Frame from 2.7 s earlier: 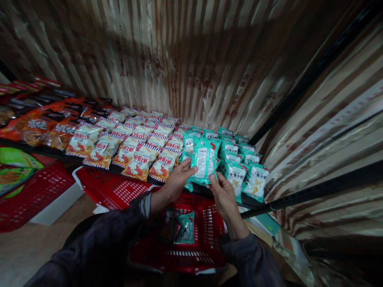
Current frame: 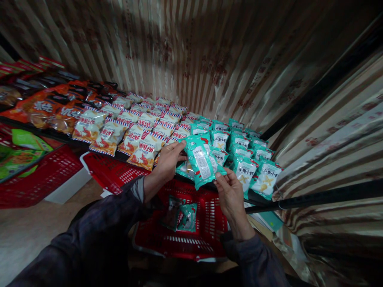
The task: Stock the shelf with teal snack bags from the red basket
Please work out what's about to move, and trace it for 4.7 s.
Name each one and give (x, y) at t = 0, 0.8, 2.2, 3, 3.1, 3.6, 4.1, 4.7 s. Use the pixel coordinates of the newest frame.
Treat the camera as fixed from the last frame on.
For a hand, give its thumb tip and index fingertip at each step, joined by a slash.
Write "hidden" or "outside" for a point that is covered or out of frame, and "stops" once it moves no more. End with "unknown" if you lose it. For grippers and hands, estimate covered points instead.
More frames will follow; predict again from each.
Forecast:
teal snack bag: (202, 162) (202, 162) (208, 162) (203, 161) (200, 160) (206, 164) (210, 167) (216, 168)
left hand: (189, 140)/(188, 148) (187, 142)/(186, 149) (193, 147)/(188, 145) (205, 162)/(199, 153) (203, 160)/(197, 152) (207, 163)/(203, 155) (214, 171)/(208, 166) (212, 174)/(210, 159)
right hand: (218, 173)/(221, 170) (216, 182)/(217, 166) (221, 171)/(217, 179) (204, 180)/(203, 183) (203, 180)/(201, 183) (208, 178)/(207, 176) (215, 181)/(213, 177) (218, 182)/(224, 172)

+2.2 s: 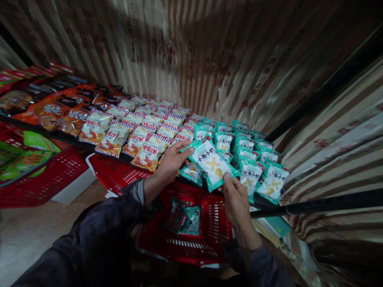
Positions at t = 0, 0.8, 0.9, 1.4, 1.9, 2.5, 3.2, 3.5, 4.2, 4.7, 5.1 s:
teal snack bag: (212, 164) (208, 163) (205, 162) (210, 166) (214, 169) (221, 171) (222, 169) stops
left hand: (197, 149)/(192, 146) (209, 164)/(203, 154) (207, 162)/(201, 154) (211, 166)/(207, 157) (218, 174)/(212, 168) (217, 176)/(214, 161) (216, 181)/(218, 169) (215, 181)/(218, 168) unknown
right hand: (226, 174)/(221, 181) (208, 182)/(208, 186) (207, 183)/(205, 185) (212, 181)/(211, 179) (219, 184)/(217, 180) (223, 184)/(228, 174) (222, 178)/(229, 169) (220, 178)/(229, 170) (220, 175)/(231, 163) (221, 175)/(235, 165) (220, 176)/(234, 165)

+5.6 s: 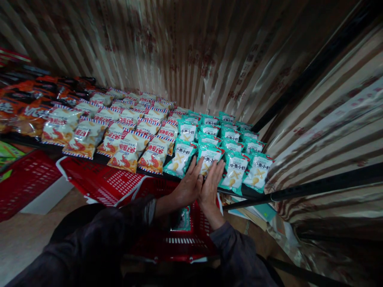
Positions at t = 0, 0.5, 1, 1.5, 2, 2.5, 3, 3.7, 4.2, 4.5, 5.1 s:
teal snack bag: (209, 162) (210, 162) (209, 160) (208, 159) (208, 157) (207, 156) (208, 156) (207, 154) (207, 156) stops
right hand: (202, 175)/(216, 162) (202, 174)/(214, 161) (201, 173)/(212, 159) (201, 171)/(211, 157) (202, 170)/(211, 155) (202, 171)/(209, 154) (202, 170)/(210, 153) (202, 169)/(208, 151) (202, 169)/(209, 154) stops

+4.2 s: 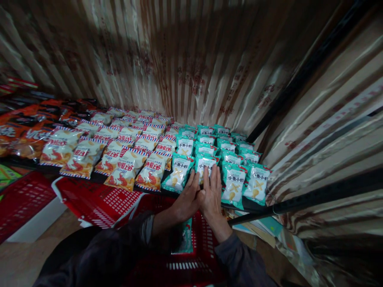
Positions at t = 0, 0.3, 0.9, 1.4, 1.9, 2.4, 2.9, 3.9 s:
left hand: (204, 191)/(199, 172) (205, 193)/(199, 173) (204, 195)/(201, 174) (199, 193)/(199, 173) (181, 188)/(186, 174) (178, 192)/(180, 173) (177, 189)/(182, 170) (179, 189)/(180, 168)
right hand: (202, 183)/(208, 167) (202, 183)/(206, 168) (205, 185)/(208, 169) (202, 188)/(203, 172) (194, 193)/(192, 176) (184, 191)/(186, 171) (185, 187)/(187, 168) (187, 185)/(188, 167)

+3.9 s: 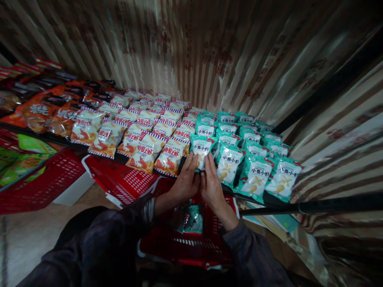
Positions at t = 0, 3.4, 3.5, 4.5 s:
teal snack bag: (192, 219) (207, 233) (210, 231) (224, 192)
left hand: (195, 176)/(198, 155) (196, 225)/(199, 219) (199, 223)/(199, 217) (225, 168)/(221, 159)
right hand: (204, 173)/(207, 155) (207, 217)/(204, 216) (210, 214)/(207, 212) (241, 167)/(238, 170)

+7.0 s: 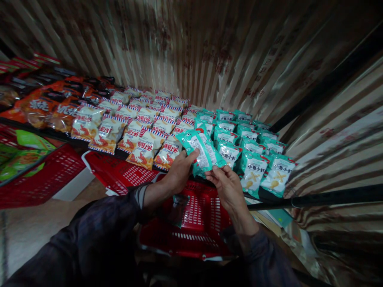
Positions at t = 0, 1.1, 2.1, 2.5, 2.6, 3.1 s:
teal snack bag: (202, 152) (201, 152) (191, 162) (194, 161) (194, 161) (205, 158)
left hand: (202, 149)/(202, 150) (198, 141)/(192, 136) (188, 143)/(182, 141) (188, 140)/(179, 140) (188, 140)/(178, 141) (193, 139)/(188, 138)
right hand: (212, 166)/(216, 172) (213, 171)/(217, 174) (210, 176)/(211, 178) (213, 175)/(214, 178) (214, 174)/(216, 178) (224, 171)/(227, 175)

